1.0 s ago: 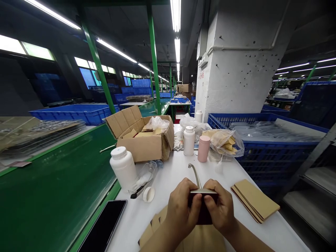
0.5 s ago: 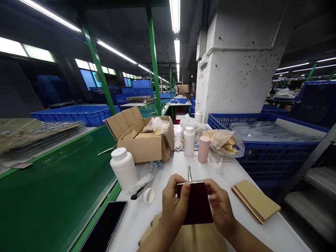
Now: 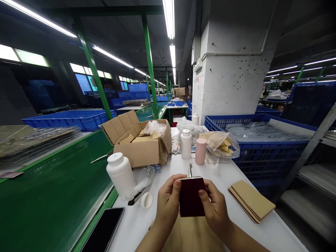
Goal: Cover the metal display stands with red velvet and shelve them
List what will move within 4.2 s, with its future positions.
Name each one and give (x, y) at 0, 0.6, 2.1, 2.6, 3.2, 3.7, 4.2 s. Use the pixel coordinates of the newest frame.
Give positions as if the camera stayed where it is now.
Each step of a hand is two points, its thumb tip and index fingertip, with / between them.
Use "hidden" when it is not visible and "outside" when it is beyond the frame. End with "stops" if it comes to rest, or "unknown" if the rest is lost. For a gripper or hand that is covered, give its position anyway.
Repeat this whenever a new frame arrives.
metal display stand with red velvet base: (192, 197) (196, 192) outside hidden hidden hidden hidden
red velvet adhesive sheet: (197, 235) (197, 235) (197, 235) (197, 235) (197, 235) (205, 246) outside
left hand: (180, 179)/(185, 178) (190, 183)/(196, 181) unknown
right hand: (201, 190)/(196, 186) (205, 183)/(200, 180) outside unknown

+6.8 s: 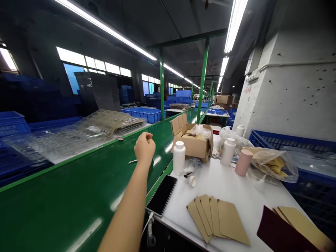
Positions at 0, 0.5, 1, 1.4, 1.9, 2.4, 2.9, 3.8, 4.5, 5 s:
metal display stand with curved arm: (133, 162) (145, 159) (224, 158) (236, 174) (230, 159) stops
red velvet adhesive sheet: hidden (278, 228) (323, 217) (261, 170) (241, 179) (234, 178) (230, 183) stops
left hand: (150, 144)/(152, 140) (144, 142)/(140, 149) (221, 165)/(215, 160) (227, 178)/(225, 175) (220, 167)/(218, 167) (227, 173)/(224, 176) (223, 174)/(221, 179) (221, 173)/(220, 178) (222, 172)/(220, 177) (222, 169)/(219, 177)

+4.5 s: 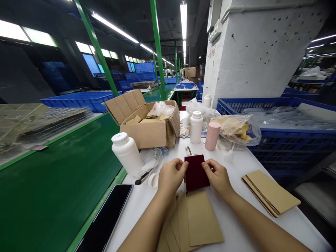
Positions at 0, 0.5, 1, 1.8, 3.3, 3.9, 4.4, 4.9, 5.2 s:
metal display stand with curved arm: (189, 153) (189, 153) (189, 153) (189, 153) (199, 171) (195, 167) (194, 167) (194, 167) (200, 164)
red velvet adhesive sheet: (196, 173) (196, 173) (197, 173) (197, 173) (197, 171) (196, 168) (194, 167) (194, 167) (199, 164)
left hand: (186, 163)/(185, 170) (186, 159)/(185, 170) (187, 158)/(184, 171) (188, 157)/(183, 168) (200, 154)/(196, 156) (192, 161)/(185, 151) (185, 178)/(183, 175) (191, 167)/(191, 167) (196, 166)/(195, 163)
right hand: (202, 163)/(205, 171) (202, 162)/(205, 171) (202, 162)/(205, 171) (202, 162)/(204, 171) (202, 166)/(213, 179) (204, 158)/(202, 161) (204, 174)/(202, 172) (202, 172)/(204, 174) (204, 171)/(208, 168)

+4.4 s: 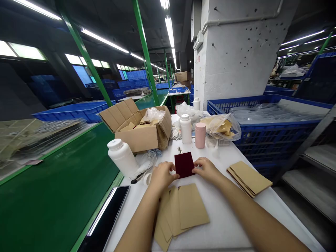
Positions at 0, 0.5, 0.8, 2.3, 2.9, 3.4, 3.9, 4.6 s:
metal display stand with curved arm: (184, 165) (184, 165) (185, 160) (186, 161) (186, 160) (187, 161) (192, 167) (183, 177)
red velvet adhesive sheet: (184, 165) (184, 165) (185, 160) (186, 161) (187, 161) (187, 161) (193, 167) (184, 179)
left hand: (177, 175)/(174, 172) (181, 165)/(181, 165) (181, 161)/(182, 160) (185, 164)/(184, 162) (185, 164)/(185, 162) (185, 165)/(185, 162) (187, 169)/(191, 165) (174, 166)/(178, 169)
right hand: (193, 170)/(192, 169) (191, 168)/(193, 170) (188, 165)/(194, 163) (190, 166)/(196, 155) (193, 165)/(196, 154) (196, 160)/(194, 158) (200, 159)/(196, 165) (190, 176)/(188, 176)

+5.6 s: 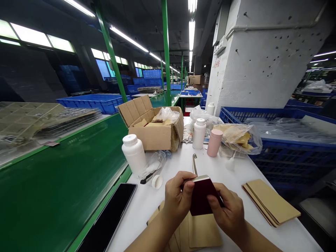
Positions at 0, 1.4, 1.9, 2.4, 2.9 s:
metal display stand with curved arm: (202, 194) (206, 192) (207, 189) (207, 186) (209, 180)
red velvet adhesive sheet: (203, 197) (201, 194) (202, 193) (207, 186) (209, 180)
left hand: (191, 181)/(195, 180) (200, 184)/(204, 184) (200, 184)/(205, 180) (203, 178)/(199, 176) (202, 176)/(204, 185)
right hand: (209, 196)/(206, 191) (203, 198)/(205, 195) (205, 195)/(207, 194) (214, 181)/(210, 182) (218, 172)/(211, 176)

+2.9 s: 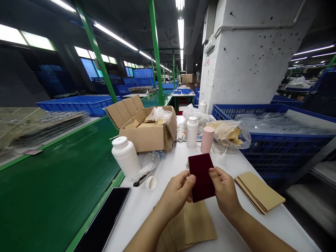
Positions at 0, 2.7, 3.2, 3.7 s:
metal display stand with curved arm: (202, 177) outside hidden hidden
right hand: (210, 169)/(204, 173) outside unknown

